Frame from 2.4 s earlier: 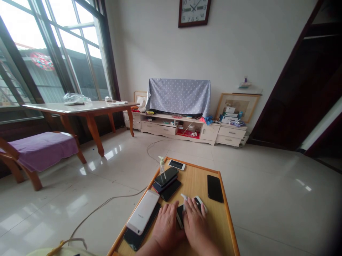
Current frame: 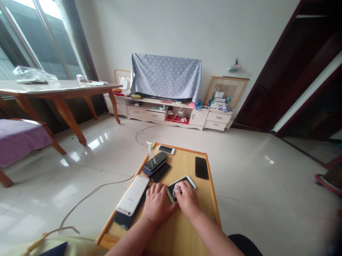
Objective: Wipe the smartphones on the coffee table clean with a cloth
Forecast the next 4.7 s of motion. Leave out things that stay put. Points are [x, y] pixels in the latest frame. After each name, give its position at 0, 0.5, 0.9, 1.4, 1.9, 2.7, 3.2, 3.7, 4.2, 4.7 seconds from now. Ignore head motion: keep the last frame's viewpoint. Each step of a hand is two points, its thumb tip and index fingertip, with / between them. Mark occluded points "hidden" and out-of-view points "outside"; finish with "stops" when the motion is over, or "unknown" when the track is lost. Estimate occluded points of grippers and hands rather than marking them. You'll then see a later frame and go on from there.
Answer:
white smartphone with exposed battery: [181, 189] [182, 187] [185, 186] [187, 185] [188, 186] [187, 187] [185, 188] [183, 188] stops
small white cleaning cloth: [177, 189] [176, 186] [178, 184] [182, 187] [188, 185] [190, 184] [186, 185] hidden hidden hidden
left hand: [176, 201]/[169, 188] [175, 200]/[171, 188] [177, 197]/[173, 186] [178, 197]/[174, 185] [182, 198]/[175, 186] [182, 200]/[175, 186] [181, 200]/[174, 186] [178, 200]/[172, 186] stops
right hand: [179, 189]/[177, 188] [180, 187]/[178, 187] [178, 189]/[176, 184] [184, 194]/[181, 185] [190, 195]/[188, 185] [198, 177]/[194, 176] [186, 166]/[187, 156] [179, 169]/[181, 159] [179, 169]/[180, 159] [174, 172]/[174, 161]

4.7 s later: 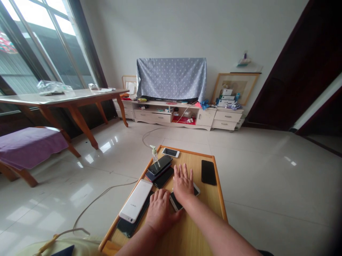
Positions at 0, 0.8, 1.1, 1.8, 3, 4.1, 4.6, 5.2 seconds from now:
small white cleaning cloth: hidden hidden hidden [188, 190] [188, 189] [181, 198] [182, 201] [191, 186]
right hand: [177, 178]/[177, 166] [188, 177]/[188, 164] [180, 185]/[177, 170] [192, 170]/[191, 163] [190, 181]/[189, 183] [185, 184]/[184, 186] [184, 186]/[183, 187] [195, 178]/[194, 176]

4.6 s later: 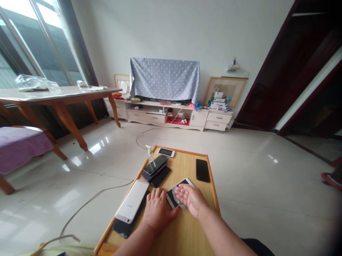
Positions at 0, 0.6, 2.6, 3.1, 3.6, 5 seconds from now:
white smartphone with exposed battery: [180, 194] [181, 193] hidden [195, 205] [195, 203] [181, 198]
small white cleaning cloth: [180, 197] [188, 183] [212, 212] [219, 208] [219, 210] [173, 199]
right hand: [181, 183]/[180, 185] [191, 175]/[191, 174] [214, 199]/[212, 195] [221, 200]/[220, 195] [223, 200]/[219, 194] [169, 218]/[167, 201]

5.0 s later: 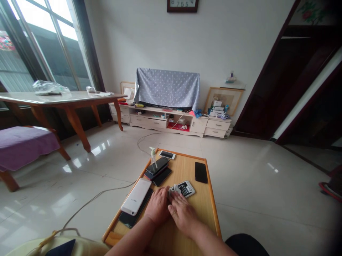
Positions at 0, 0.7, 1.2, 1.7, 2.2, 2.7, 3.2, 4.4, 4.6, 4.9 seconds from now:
small white cleaning cloth: [174, 191] [177, 192] [174, 192] [171, 189] [170, 192] [177, 188] [183, 180] [189, 186] [187, 182] [179, 183]
right hand: [171, 206]/[169, 193] [182, 188]/[181, 180] [175, 196]/[174, 185] [169, 196]/[166, 189] [169, 200]/[166, 192] [179, 189]/[178, 183] [181, 184]/[181, 178] [187, 195]/[190, 186] [184, 186]/[186, 179] [176, 191]/[177, 182]

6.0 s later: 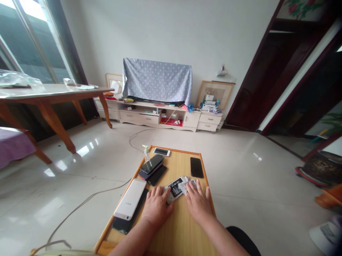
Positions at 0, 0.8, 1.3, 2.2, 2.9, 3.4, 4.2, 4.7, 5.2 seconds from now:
small white cleaning cloth: [187, 186] [186, 185] [177, 183] [168, 189] [172, 194] [170, 193] [176, 192] [177, 191] [184, 185]
left hand: [171, 203]/[172, 189] [171, 204]/[171, 189] [170, 203]/[171, 188] [165, 202]/[161, 181] [169, 205]/[162, 182] [167, 203]/[162, 182] [169, 205]/[164, 184] stops
right hand: [186, 194]/[185, 184] [182, 194]/[182, 185] [175, 192]/[172, 183] [169, 201]/[164, 193] [173, 208]/[168, 200] [169, 204]/[164, 196] [176, 206]/[172, 196] [175, 204]/[171, 195] [179, 194]/[180, 185]

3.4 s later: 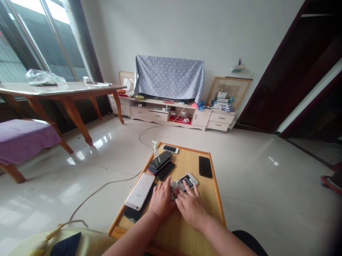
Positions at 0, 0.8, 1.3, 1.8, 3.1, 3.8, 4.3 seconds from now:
small white cleaning cloth: [178, 189] [184, 188] [185, 187] [192, 182] [186, 184] [187, 174] [191, 190]
left hand: [174, 198]/[171, 178] [176, 200]/[172, 180] [177, 199]/[173, 181] [178, 199]/[173, 182] stops
right hand: [178, 199]/[173, 191] [184, 202]/[180, 192] [183, 200]/[179, 191] [188, 191]/[188, 183] [184, 192]/[183, 183] [185, 178]/[183, 173] [191, 198]/[189, 187]

